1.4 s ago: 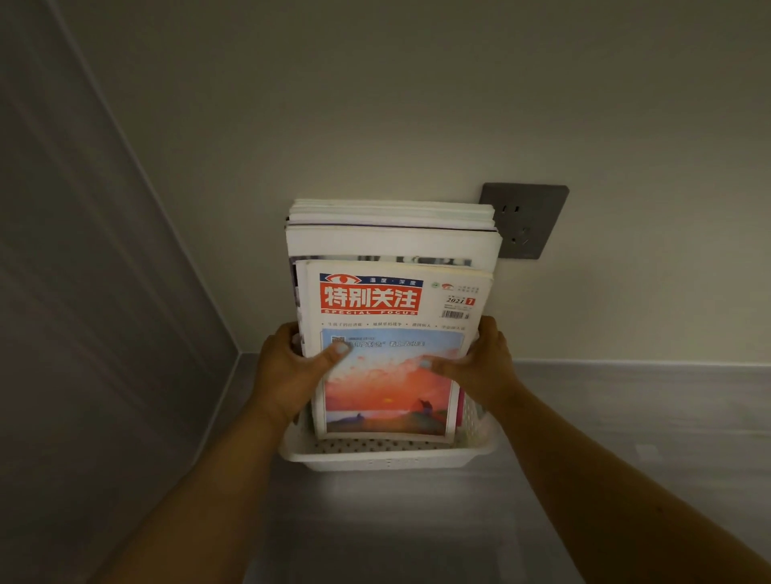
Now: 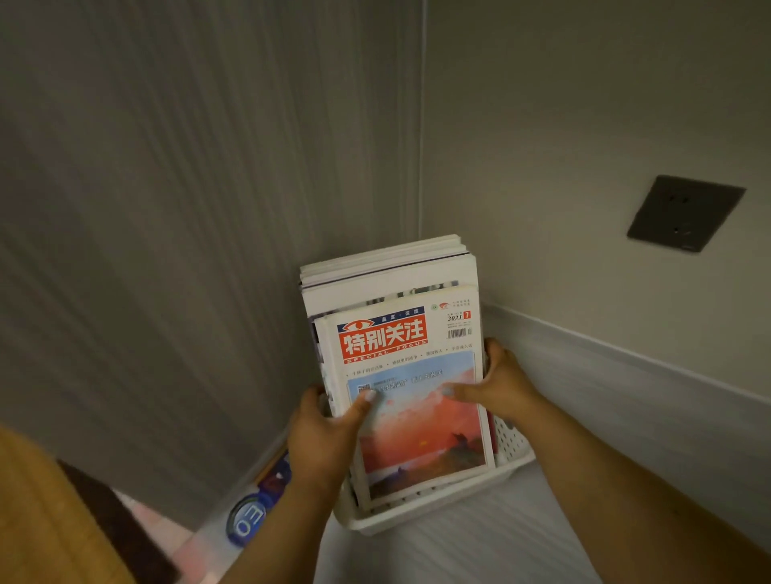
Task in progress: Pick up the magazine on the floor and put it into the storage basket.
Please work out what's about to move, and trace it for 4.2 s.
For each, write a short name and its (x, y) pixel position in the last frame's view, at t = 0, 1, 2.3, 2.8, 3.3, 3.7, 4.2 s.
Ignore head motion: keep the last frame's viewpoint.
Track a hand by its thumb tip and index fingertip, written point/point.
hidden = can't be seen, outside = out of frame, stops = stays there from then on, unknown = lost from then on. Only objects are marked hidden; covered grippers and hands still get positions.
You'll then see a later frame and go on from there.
stack of magazines: (401, 373) (281, 445) (248, 415) (238, 395) (223, 397) (219, 398) (214, 404)
white perforated storage basket: (434, 491) outside (264, 527) stops
left hand: (376, 392)/(345, 383) (277, 517)/(177, 507) (261, 481)/(177, 458) (221, 462)/(155, 457) (219, 449)/(139, 455) (218, 437)/(118, 449) (193, 413)/(69, 390)
right hand: (437, 390)/(461, 345) (329, 442)/(341, 376) (291, 414)/(275, 368) (282, 406)/(297, 342) (263, 385)/(282, 328) (261, 375)/(289, 323) (273, 348)/(314, 280)

